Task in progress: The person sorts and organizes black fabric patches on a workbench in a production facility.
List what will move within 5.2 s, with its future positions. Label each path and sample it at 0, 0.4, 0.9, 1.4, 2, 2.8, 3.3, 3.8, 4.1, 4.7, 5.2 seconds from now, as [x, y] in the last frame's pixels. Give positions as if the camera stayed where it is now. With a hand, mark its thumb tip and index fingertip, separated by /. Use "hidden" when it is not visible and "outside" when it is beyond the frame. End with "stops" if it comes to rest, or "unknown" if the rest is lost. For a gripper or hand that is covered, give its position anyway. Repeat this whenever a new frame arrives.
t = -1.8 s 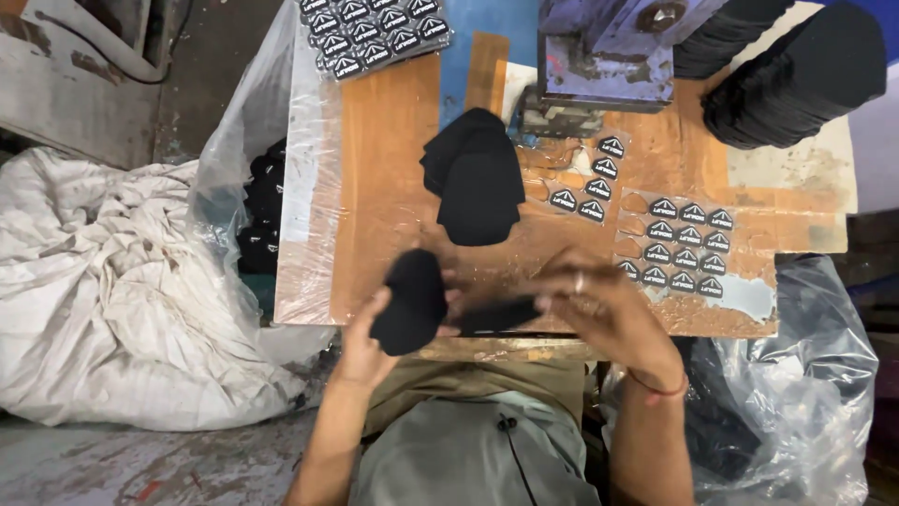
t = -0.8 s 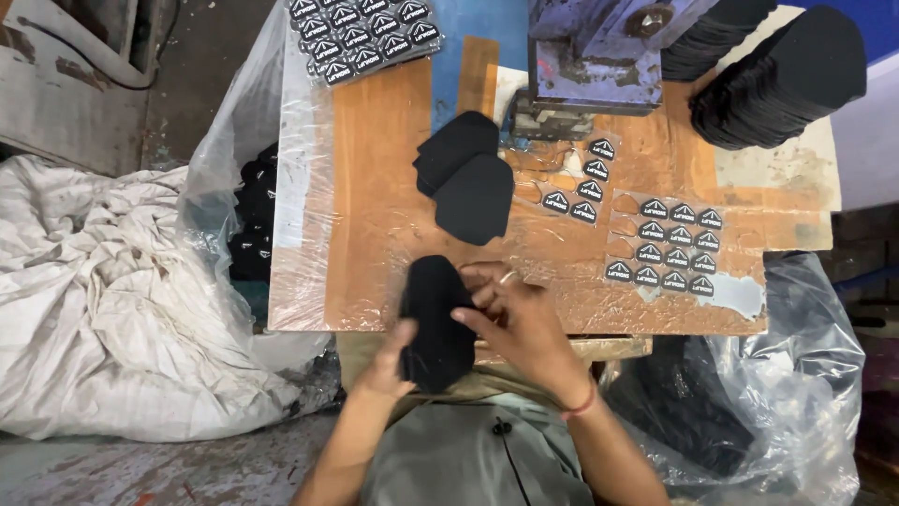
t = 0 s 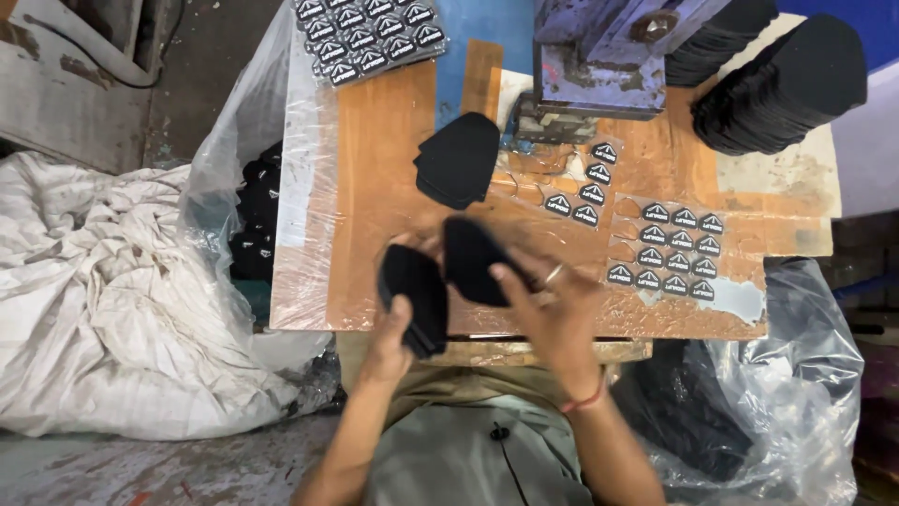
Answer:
stack of black fabric patches: [414, 298] [377, 306] [389, 305] [383, 303] [402, 296] [446, 305] [532, 286] [599, 255] [766, 54] outside hidden
black fabric patch: [479, 261] [380, 303] [391, 303] hidden hidden hidden hidden hidden hidden hidden hidden
black fabric patch: [461, 157] [461, 157] [483, 154] hidden hidden hidden hidden hidden hidden hidden hidden
black fabric patch: hidden hidden [443, 170] [445, 159] [440, 262] [455, 302] hidden hidden hidden hidden hidden
clear plastic bag of black fabric: [744, 391] [744, 391] [744, 391] [744, 391] [744, 391] [744, 391] [744, 391] [744, 391] [744, 391] [744, 391] [722, 402]
left hand: [404, 300]/[404, 239] [337, 292]/[384, 246] [337, 273]/[396, 242] [339, 291]/[403, 251] [384, 299]/[408, 245] [431, 332]/[466, 268] [526, 338]/[559, 277] [583, 263]/[586, 206] [754, 57]/outside outside outside/[794, 421]
right hand: [506, 268]/[515, 241] [456, 212]/[471, 177] [515, 202]/[514, 178] [430, 197]/[440, 140] [492, 277]/[505, 234] [494, 309]/[515, 281] [550, 311]/[553, 267] [596, 289]/[639, 236] [793, 226]/[836, 186] [715, 388]/[728, 361] [718, 478]/[727, 484]

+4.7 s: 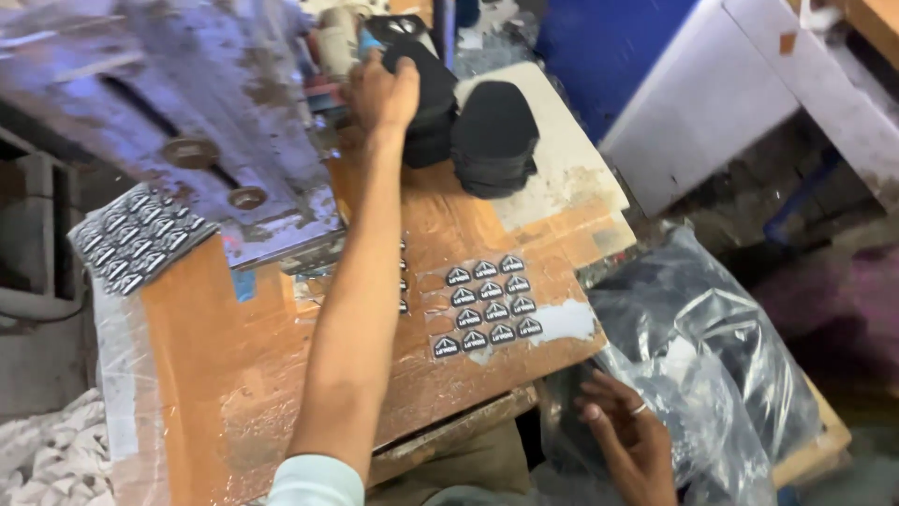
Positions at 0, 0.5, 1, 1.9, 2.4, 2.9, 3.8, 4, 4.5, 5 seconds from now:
clear plastic bag of black fabric: [688, 365] [663, 402] [684, 405] [667, 401] [671, 398] [668, 398] stops
left hand: [403, 60]/[371, 45] outside/[641, 427] [573, 388]/[571, 381] [537, 485]/[533, 475] [534, 486]/[530, 475] [511, 471]/[506, 463] [538, 501]/[533, 493] [538, 497]/[534, 489] [544, 495]/[540, 487] [527, 483]/[526, 473]
right hand: [592, 411]/[598, 377] [669, 493]/[683, 495] [717, 426]/[782, 406] [619, 396]/[634, 376] [636, 384]/[648, 363] [650, 392]/[657, 367] [596, 357]/[651, 325] [600, 346]/[639, 325] [613, 341]/[635, 327] [637, 344]/[665, 313]

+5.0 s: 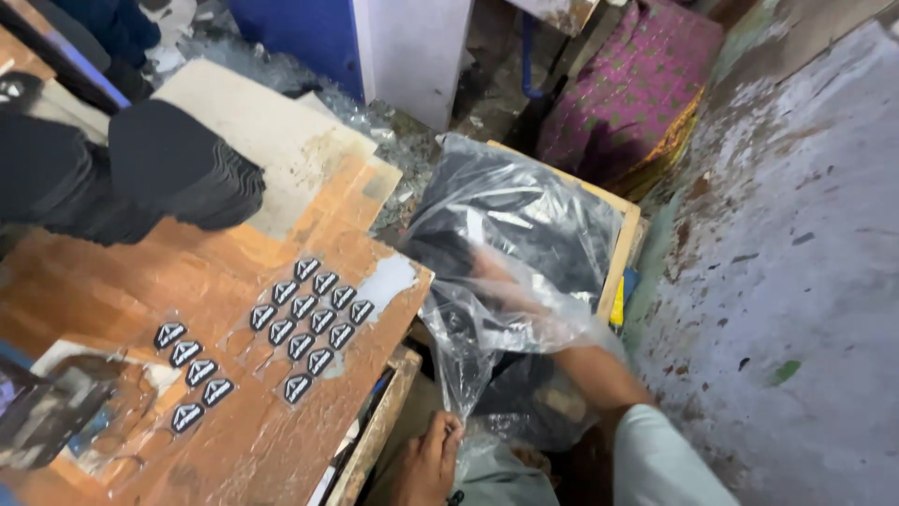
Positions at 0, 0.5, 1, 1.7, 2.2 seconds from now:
clear plastic bag of black fabric: [517, 281] [535, 267] [530, 254] [530, 256] [504, 270]
loose bunch of black fabric patches: hidden [506, 248] [514, 292] [545, 297] [569, 286]
left hand: [459, 432]/[455, 424] [514, 317]/[530, 283] [458, 237]/[466, 190] [453, 241]/[476, 199] [480, 294]/[463, 240]
right hand: [471, 255]/[475, 216] [528, 271]/[512, 252] [527, 287]/[508, 256] [560, 325]/[557, 278] [583, 321]/[569, 247]

